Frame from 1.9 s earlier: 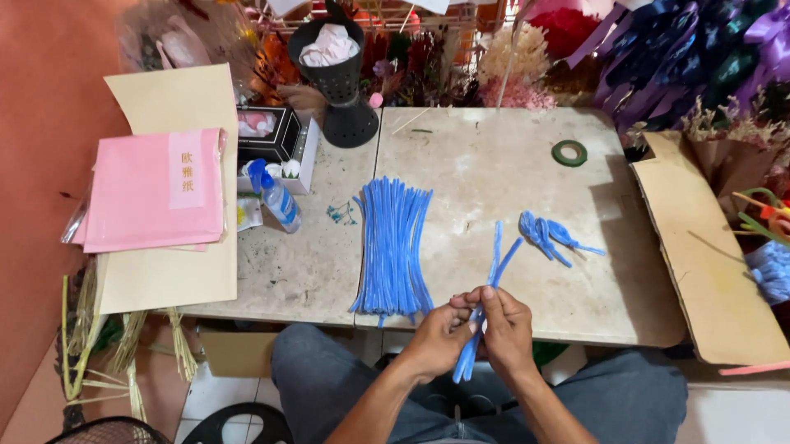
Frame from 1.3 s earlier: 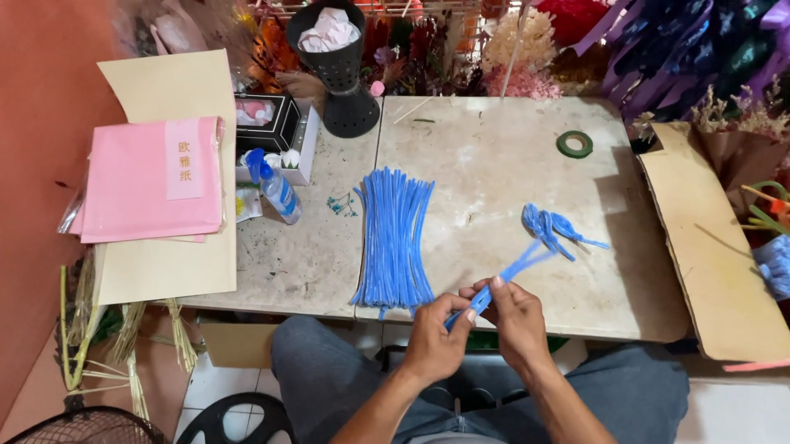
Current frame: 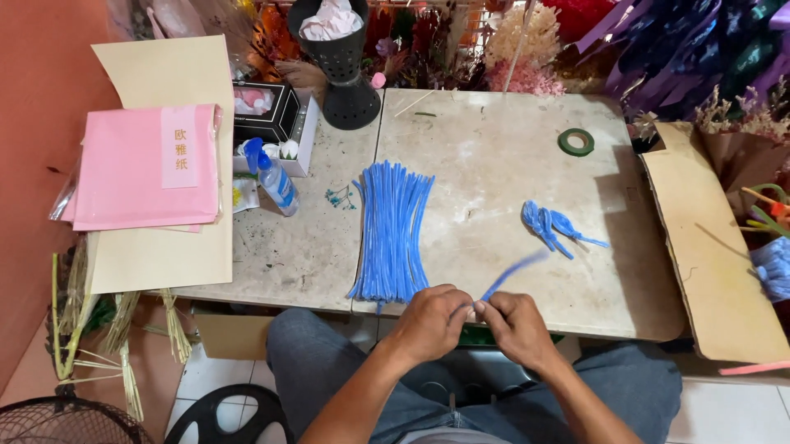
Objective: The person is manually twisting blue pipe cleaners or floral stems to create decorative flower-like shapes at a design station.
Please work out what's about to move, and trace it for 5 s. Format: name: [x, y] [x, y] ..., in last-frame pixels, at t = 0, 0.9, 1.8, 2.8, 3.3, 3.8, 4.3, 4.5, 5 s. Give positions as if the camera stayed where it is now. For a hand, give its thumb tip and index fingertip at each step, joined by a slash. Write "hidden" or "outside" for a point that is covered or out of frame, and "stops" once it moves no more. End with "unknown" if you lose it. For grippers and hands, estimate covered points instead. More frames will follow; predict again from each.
left hand: [470, 309]/[470, 311] [476, 314]/[480, 315] [466, 306]/[468, 308] [457, 308]/[466, 300] [469, 313]/[473, 312] [473, 316]/[467, 310] [460, 317]/[467, 304] [459, 325]/[468, 309] [471, 323]/[476, 334]
right hand: [478, 303]/[494, 326] [479, 315]/[481, 326] [484, 312]/[475, 309] [484, 307]/[484, 313] [481, 309]/[475, 310] stops

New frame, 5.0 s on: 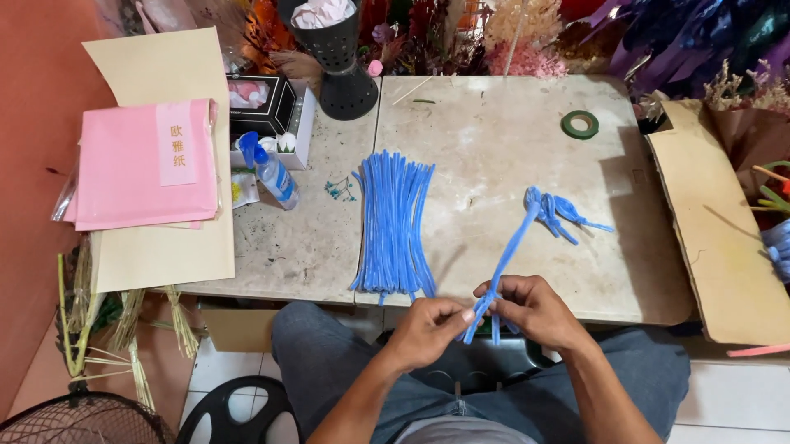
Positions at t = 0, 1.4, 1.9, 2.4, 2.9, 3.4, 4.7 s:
left hand: [472, 313]/[478, 323] [475, 304]/[473, 308] [475, 313]/[473, 312] [475, 309]/[471, 308] [471, 305]/[473, 311] [472, 303]/[473, 303] [468, 324]/[482, 324]
right hand: [487, 301]/[475, 298] [496, 307]/[503, 320] [488, 305]/[498, 318] [485, 292]/[484, 302] [483, 307]/[478, 314] [484, 297]/[481, 300] [480, 301]/[487, 307]

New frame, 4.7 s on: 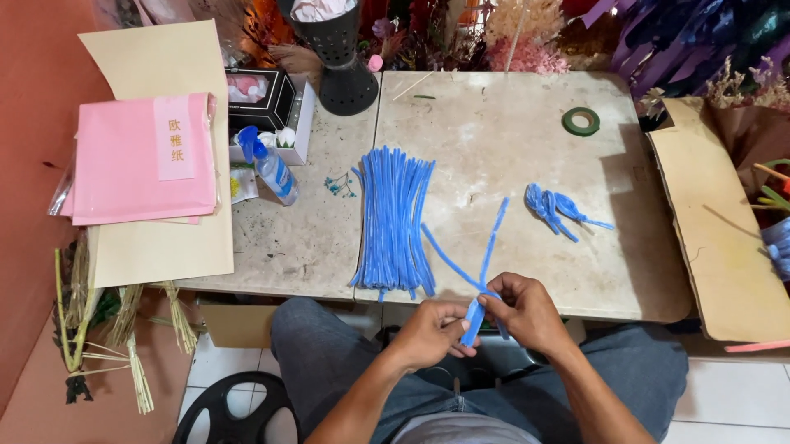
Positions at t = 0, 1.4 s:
left hand: [469, 321]/[483, 321] [472, 303]/[476, 312]

